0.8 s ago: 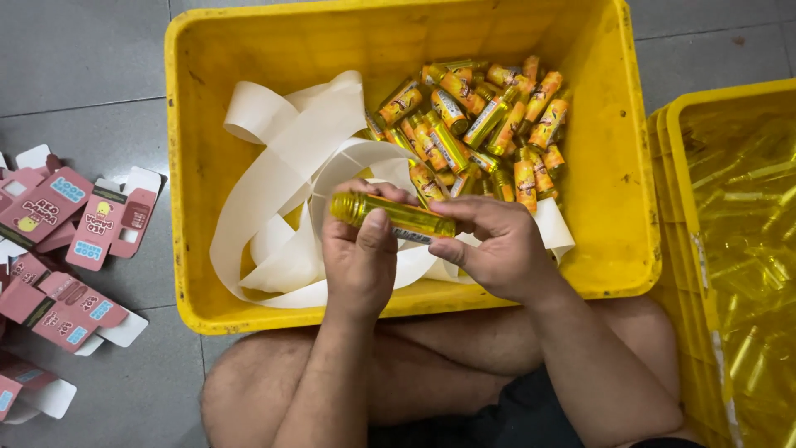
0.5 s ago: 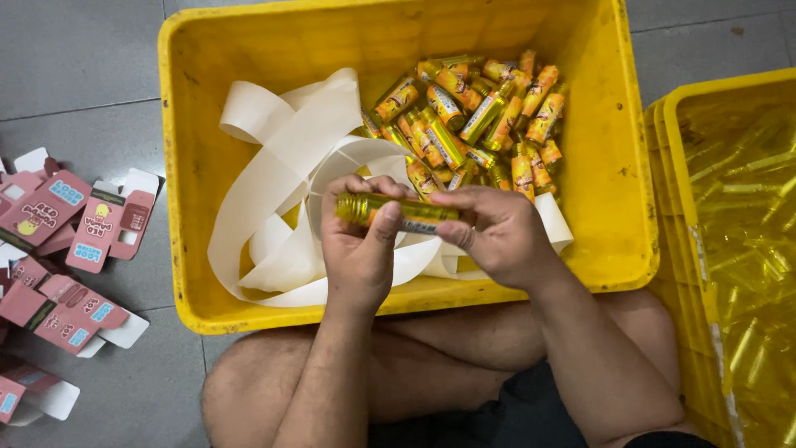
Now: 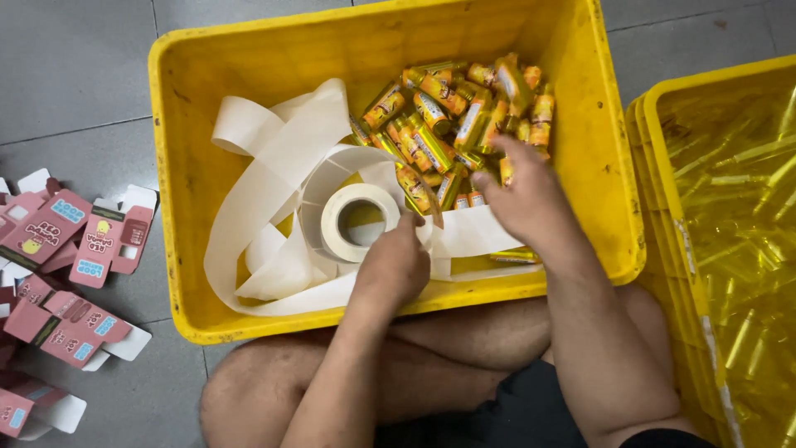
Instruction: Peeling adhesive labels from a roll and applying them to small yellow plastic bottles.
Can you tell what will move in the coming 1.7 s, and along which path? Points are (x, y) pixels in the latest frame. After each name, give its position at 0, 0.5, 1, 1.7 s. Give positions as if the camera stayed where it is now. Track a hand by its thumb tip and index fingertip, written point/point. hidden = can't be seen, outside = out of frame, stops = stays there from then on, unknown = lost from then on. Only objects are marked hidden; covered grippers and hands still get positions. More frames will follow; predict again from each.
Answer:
small yellow plastic bottle: (511, 82) (492, 63) stops
white label backing strip: (280, 174) (299, 182) (299, 188) (350, 196)
adhesive label: hidden (385, 184) (392, 198) (483, 173)
left hand: (428, 261)/(415, 222) (413, 242)/(424, 214) (410, 257)/(433, 229) (377, 260)/(378, 212)
right hand: (477, 180)/(494, 144) (432, 222)/(424, 212) (435, 237)/(425, 220) (525, 143)/(518, 151)

